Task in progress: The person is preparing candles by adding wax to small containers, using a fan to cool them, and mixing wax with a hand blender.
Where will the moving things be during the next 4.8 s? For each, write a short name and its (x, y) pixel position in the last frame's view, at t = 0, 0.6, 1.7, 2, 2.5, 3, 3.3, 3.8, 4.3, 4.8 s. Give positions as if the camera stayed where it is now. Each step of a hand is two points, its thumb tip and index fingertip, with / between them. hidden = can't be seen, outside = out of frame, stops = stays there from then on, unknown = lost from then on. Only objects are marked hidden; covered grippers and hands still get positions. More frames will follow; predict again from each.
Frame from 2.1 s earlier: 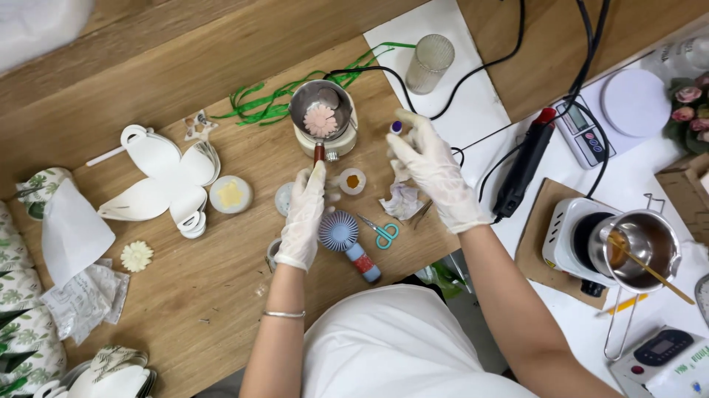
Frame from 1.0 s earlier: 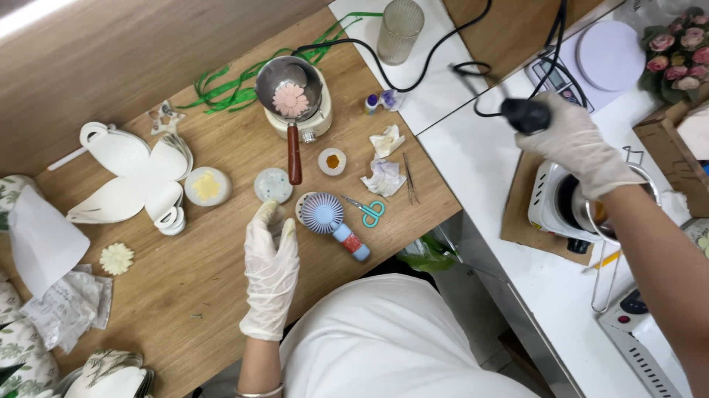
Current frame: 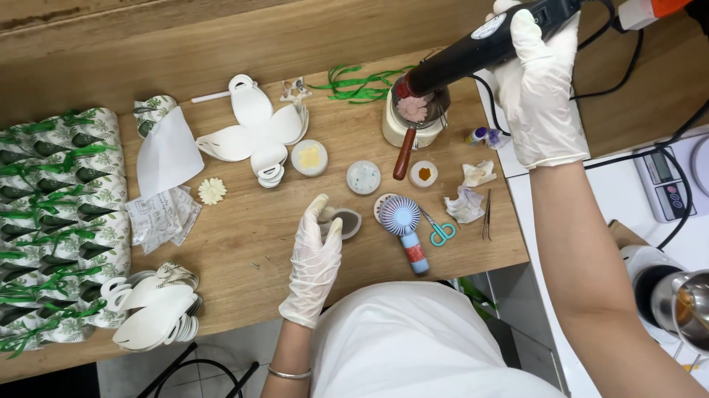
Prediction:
black heat gun with red nozzle: (482, 46) (461, 56) (454, 53) (455, 53) (454, 52) (453, 51) (452, 54) stops
left hand: (337, 223)/(323, 198) (334, 226)/(320, 202) (335, 228)/(323, 205) (336, 228)/(325, 205) (336, 228)/(325, 206) (336, 229)/(327, 206) (337, 229)/(327, 206) (336, 229)/(329, 208) (337, 228)/(332, 213) (337, 229)/(333, 215)
right hand: (517, 16)/outside (472, 34)/(495, 6) (459, 37)/(484, 3) (459, 34)/(485, 0) (456, 37)/(481, 2) (456, 36)/(478, 2) (451, 37)/(475, 3) (450, 38)/(472, 2) (447, 38)/(470, 5) (443, 37)/(466, 0)

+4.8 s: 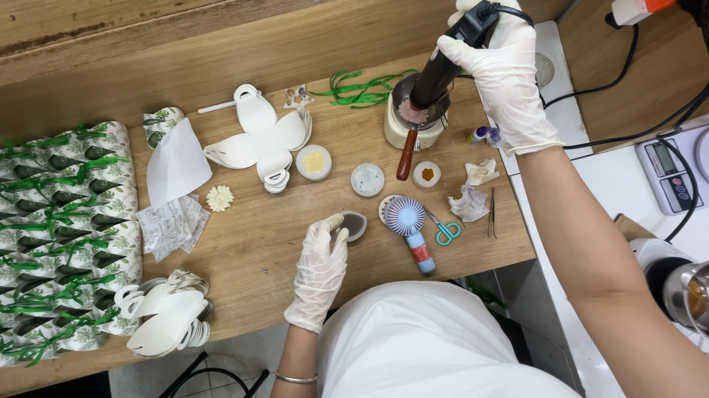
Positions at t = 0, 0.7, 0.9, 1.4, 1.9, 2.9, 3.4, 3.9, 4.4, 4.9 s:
right hand: (442, 43)/(463, 7) (442, 43)/(461, 8) (443, 44)/(462, 8) (444, 46)/(462, 9) (442, 46)/(460, 13) (434, 46)/(451, 14) stops

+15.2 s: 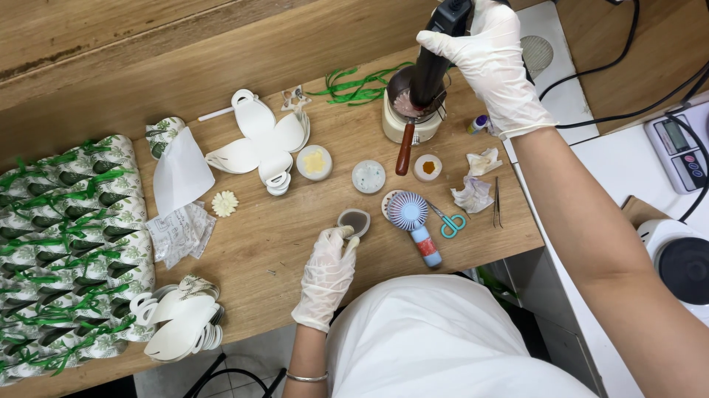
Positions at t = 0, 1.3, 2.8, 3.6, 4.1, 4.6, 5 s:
black heat gun with red nozzle: (435, 52) (423, 43) (425, 43) (421, 51) (433, 55) (528, 100) (588, 128)
right hand: (423, 37)/(441, 11) (410, 26)/(426, 8) (412, 23)/(431, 5) (409, 33)/(426, 12) (418, 36)/(434, 18) unknown

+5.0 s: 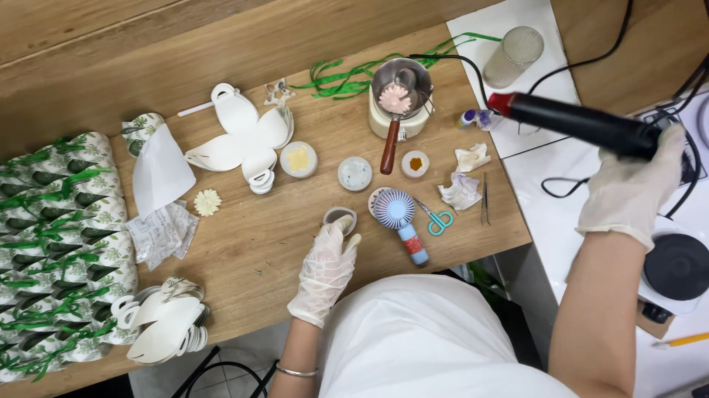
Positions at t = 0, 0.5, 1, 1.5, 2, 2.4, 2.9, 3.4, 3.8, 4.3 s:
black heat gun with red nozzle: (576, 122) (570, 152) (557, 135) stops
small metal spoon: (407, 80) (407, 80) (407, 80) (410, 79) (401, 87) (399, 87) (408, 94) (407, 95) (390, 96) (390, 96)
left hand: (356, 238)/(347, 220) (379, 174)/(359, 158) (397, 126)/(410, 141) (407, 138)/(403, 152) (405, 135)/(402, 148) (404, 134)/(404, 147) (403, 137)/(400, 146) (387, 152)/(388, 150) (353, 226)/(340, 214) (357, 245)/(348, 235)
right hand: (681, 129)/(662, 124) (624, 189)/(607, 178) (582, 176)/(573, 175) (417, 115)/(431, 83) (420, 81)/(410, 66) (421, 90)/(409, 73) (419, 87)/(411, 73) (424, 79)/(421, 69) (434, 114)/(450, 86) (397, 238)/(411, 227)

